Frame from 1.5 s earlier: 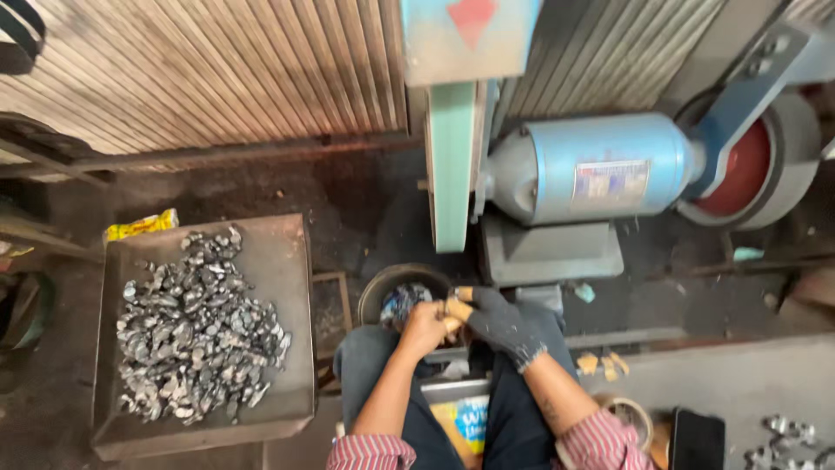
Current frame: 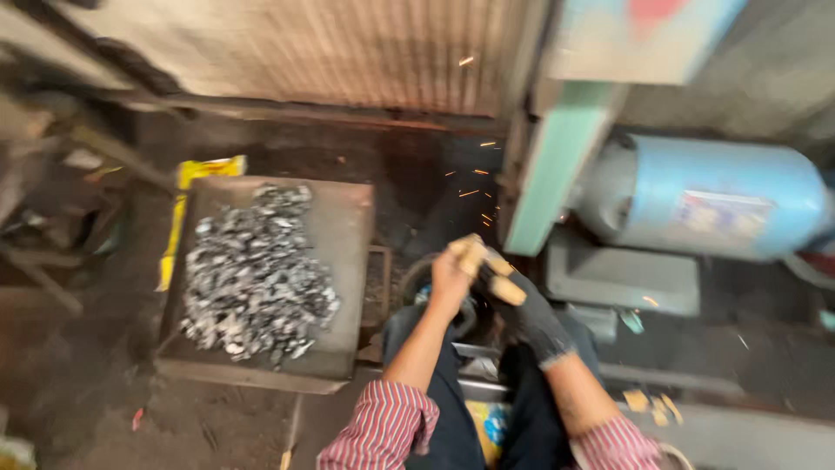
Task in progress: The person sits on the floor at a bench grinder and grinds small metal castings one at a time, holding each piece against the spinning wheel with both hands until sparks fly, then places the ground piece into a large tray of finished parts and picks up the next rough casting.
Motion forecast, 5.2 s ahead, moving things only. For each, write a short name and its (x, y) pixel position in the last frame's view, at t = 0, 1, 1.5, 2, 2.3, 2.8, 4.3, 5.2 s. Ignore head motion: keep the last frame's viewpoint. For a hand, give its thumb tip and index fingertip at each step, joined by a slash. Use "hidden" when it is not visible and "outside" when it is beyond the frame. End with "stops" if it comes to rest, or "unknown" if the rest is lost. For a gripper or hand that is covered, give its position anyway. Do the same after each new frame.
small metal casting: hidden hidden hidden (474, 317) (503, 329) (508, 267) (505, 269) (502, 262)
left hand: (481, 248)/(475, 236) (298, 214)/(297, 203) (313, 238)/(312, 232) (491, 324)/(472, 293) (506, 342)/(512, 350) (492, 265)/(499, 264) (516, 287)/(518, 280) (497, 261)/(496, 252)
right hand: (500, 288)/(479, 262) (462, 361)/(467, 333) (451, 365)/(457, 339) (490, 309)/(473, 308) (522, 336)/(500, 326) (490, 264)/(491, 274) (514, 274)/(505, 275) (507, 269)/(497, 261)

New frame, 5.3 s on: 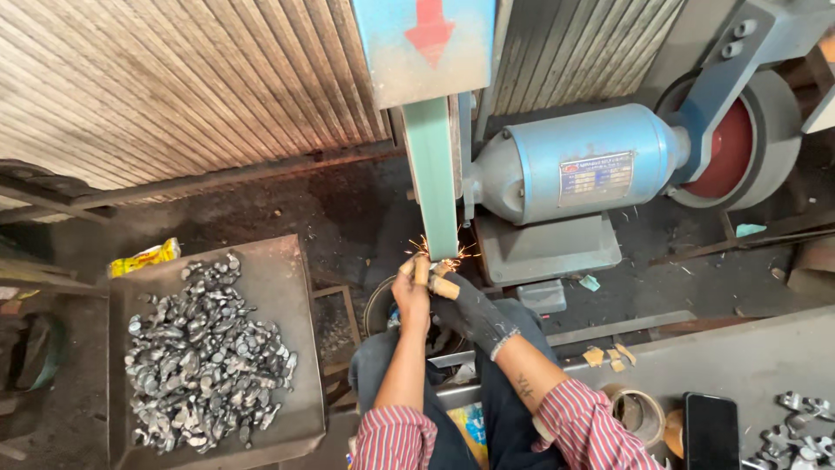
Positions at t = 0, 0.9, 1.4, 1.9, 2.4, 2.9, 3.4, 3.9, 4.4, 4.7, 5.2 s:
small metal casting: hidden hidden hidden hidden (297, 304) (448, 329) (441, 270) (447, 305) (437, 275) (408, 269) (437, 271)
left hand: (426, 256)/(424, 249) (294, 312)/(296, 302) (305, 319)/(300, 310) (294, 305)/(294, 301) (295, 303)/(290, 305) (453, 335)/(458, 330) (443, 273)/(451, 272) (447, 325)/(448, 326) (433, 281)/(430, 266) (398, 264)/(402, 263) (455, 282)/(456, 277)
right hand: (432, 280)/(422, 270) (408, 351)/(416, 330) (437, 358)/(442, 332) (419, 374)/(421, 347) (419, 370)/(422, 342) (451, 322)/(443, 330) (428, 281)/(427, 276) (453, 331)/(457, 286) (442, 284)/(425, 284) (411, 299)/(404, 274) (447, 272)/(444, 270)

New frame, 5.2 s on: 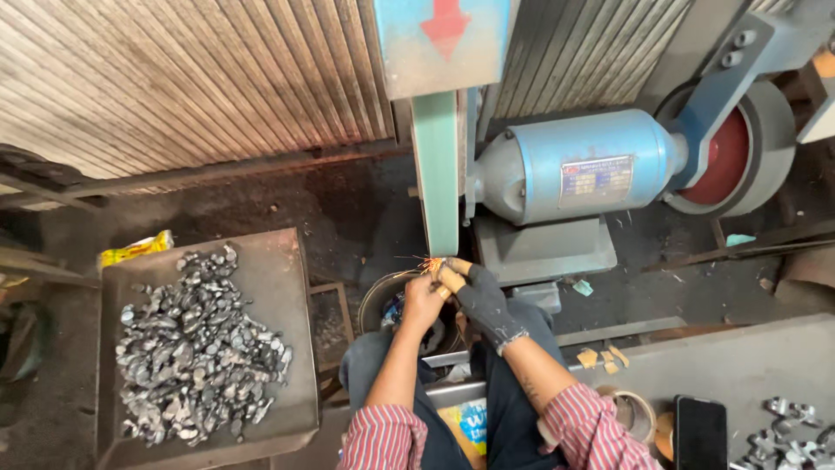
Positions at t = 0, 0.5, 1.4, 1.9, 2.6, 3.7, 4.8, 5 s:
small metal casting: (436, 270) (448, 272) (419, 273) hidden hidden hidden hidden hidden
small metal casting: hidden hidden hidden hidden (464, 326) (456, 290) (437, 272) (439, 273)
left hand: (454, 282)/(454, 276) (460, 280)/(450, 276) (411, 278)/(396, 258) (283, 325)/(282, 318) (462, 338)/(470, 338) (455, 319)/(444, 296) (455, 282)/(450, 277) (454, 286)/(455, 280)
right hand: (446, 271)/(443, 270) (441, 273)/(450, 266) (421, 288)/(420, 276) (403, 348)/(405, 321) (461, 336)/(447, 332) (450, 306)/(447, 301) (442, 271)/(438, 273) (443, 274)/(444, 276)

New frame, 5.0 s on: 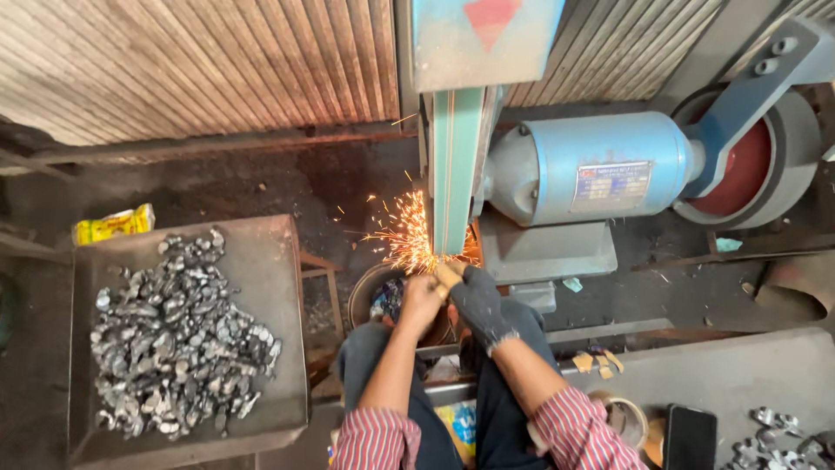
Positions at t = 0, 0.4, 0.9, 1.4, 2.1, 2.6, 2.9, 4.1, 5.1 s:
small metal casting: hidden hidden hidden hidden (455, 317) (441, 262) (435, 270) (433, 283) (444, 273)
left hand: (451, 281)/(452, 275) (447, 287)/(448, 271) (417, 239)/(418, 235) (267, 309)/(253, 304) (451, 338)/(455, 323) (432, 265)/(442, 258) (433, 275)/(441, 273) (437, 294)/(431, 285) (451, 285)/(450, 271)
right hand: (441, 270)/(441, 270) (448, 266)/(435, 267) (420, 275)/(408, 259) (405, 334)/(408, 302) (453, 333)/(441, 323) (419, 270)/(418, 272) (421, 282)/(421, 275) (430, 296)/(425, 282) (443, 273)/(438, 275)

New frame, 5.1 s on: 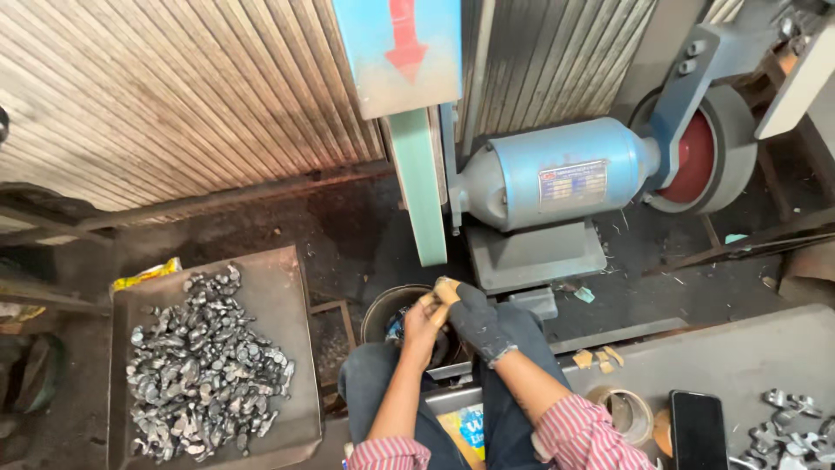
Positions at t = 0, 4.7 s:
left hand: (448, 297)/(446, 284) (481, 316)/(465, 280)
right hand: (437, 286)/(434, 289) (565, 385)/(592, 356)

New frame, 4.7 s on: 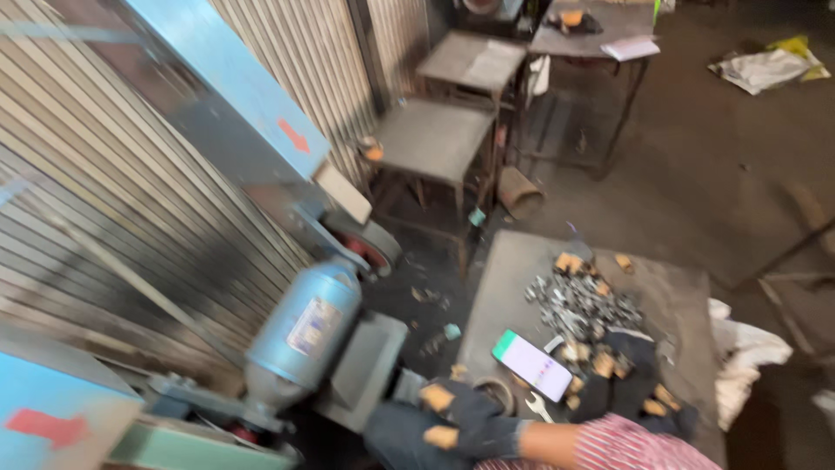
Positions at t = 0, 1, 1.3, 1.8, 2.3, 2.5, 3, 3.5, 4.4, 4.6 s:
left hand: (377, 454)/(343, 446) outside outside outside outside outside outside outside outside outside
right hand: (436, 436)/(429, 399) outside outside outside outside outside outside outside outside outside

